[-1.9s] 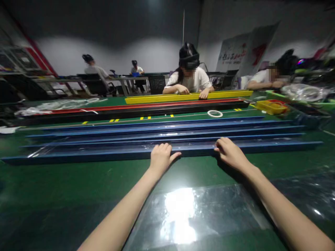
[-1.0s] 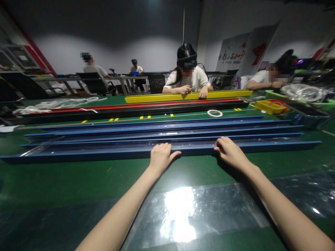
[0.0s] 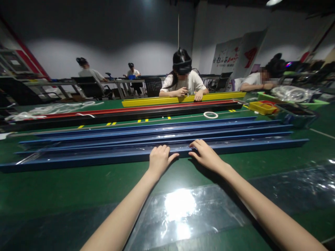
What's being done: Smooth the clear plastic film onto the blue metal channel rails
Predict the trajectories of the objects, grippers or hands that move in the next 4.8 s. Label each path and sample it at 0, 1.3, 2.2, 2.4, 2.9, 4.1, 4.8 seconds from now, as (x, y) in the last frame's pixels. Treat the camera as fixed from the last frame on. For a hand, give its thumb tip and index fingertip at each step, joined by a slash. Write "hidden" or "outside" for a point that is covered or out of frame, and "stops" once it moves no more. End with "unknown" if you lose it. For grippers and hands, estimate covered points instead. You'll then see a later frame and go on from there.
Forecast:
blue metal channel rail with clear film: (166, 153) (186, 151) (185, 151) (185, 151) (185, 151) (199, 149) (198, 149)
right hand: (191, 152)/(189, 149) (213, 149)/(212, 149) (212, 148)/(212, 150) (212, 148)/(212, 150) (201, 151)/(202, 149) (210, 149)/(210, 150) (209, 149)/(209, 149)

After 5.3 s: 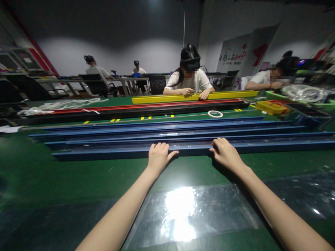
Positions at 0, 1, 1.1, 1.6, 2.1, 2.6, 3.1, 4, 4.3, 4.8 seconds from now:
blue metal channel rail with clear film: (200, 148) (201, 148) (201, 148) (202, 148) (213, 148) stops
right hand: (212, 149)/(212, 149) (204, 151)/(207, 149) (197, 151)/(200, 149) (195, 149)/(195, 151) (214, 149)/(214, 150) stops

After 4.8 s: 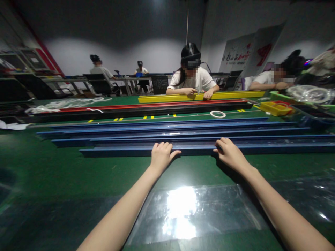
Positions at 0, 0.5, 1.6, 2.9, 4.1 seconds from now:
blue metal channel rail with clear film: (215, 148) (216, 148) (205, 149) (203, 151) (209, 149)
left hand: (181, 152)/(171, 152) (180, 152)/(171, 150) (146, 153)/(140, 152) (147, 153)/(140, 153) (146, 153)/(142, 148)
right hand: (215, 149)/(216, 150) (212, 151)/(212, 150) (183, 151)/(184, 151) stops

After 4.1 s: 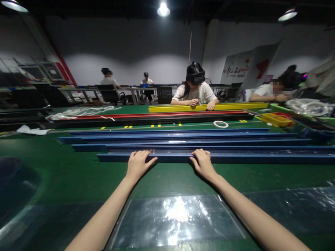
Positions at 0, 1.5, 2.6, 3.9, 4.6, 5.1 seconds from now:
blue metal channel rail with clear film: (215, 157) (206, 161) (194, 156) (185, 148) (187, 147) (188, 146)
left hand: (156, 158)/(152, 154) (152, 155)/(154, 150) (153, 152)/(153, 147) (164, 145)/(162, 139) stops
right hand: (191, 158)/(192, 158) (187, 164)/(185, 153) (205, 149)/(208, 147) (200, 144)/(199, 138) (198, 141)/(198, 136) (199, 141)/(199, 137)

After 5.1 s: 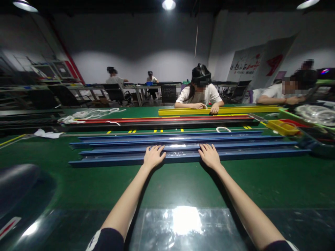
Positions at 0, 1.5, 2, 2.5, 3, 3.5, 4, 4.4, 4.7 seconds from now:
blue metal channel rail: (176, 142) (176, 143) (175, 143) (176, 141) (177, 136) (179, 136) (209, 161) (222, 171) (221, 173)
left hand: (165, 152)/(165, 146) (164, 139)/(163, 133) (167, 140)/(165, 134) (168, 138)/(164, 134) (167, 139)/(161, 131) (172, 140)/(166, 127) (197, 168)/(184, 151) (214, 180)/(198, 162) (212, 180)/(197, 166)
right hand: (199, 151)/(200, 146) (190, 138)/(190, 134) (182, 139)/(184, 133) (181, 139)/(186, 135) (181, 139)/(187, 130) (192, 140)/(197, 128) (218, 165)/(223, 151) (234, 176)/(236, 162) (231, 178)/(233, 165)

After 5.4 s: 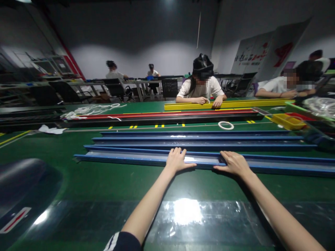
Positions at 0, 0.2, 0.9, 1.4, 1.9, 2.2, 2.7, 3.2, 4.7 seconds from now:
blue metal channel rail: (208, 161) (200, 160) (171, 159) (154, 158) (148, 158) (149, 158) stops
left hand: (197, 166)/(186, 152) (190, 165)/(180, 151) (150, 160)/(147, 148) (175, 159)/(177, 151) (186, 159)/(185, 151) (182, 164)/(182, 153) (181, 164)/(181, 156) (174, 170)/(172, 171) (125, 139)/(124, 142)
right hand: (215, 166)/(221, 157) (208, 165)/(215, 155) (214, 162)/(215, 149) (192, 161)/(198, 149) (187, 162)/(192, 148) (190, 187)/(191, 175) (200, 214)/(199, 198) (203, 194)/(202, 185) (203, 176)/(201, 160)

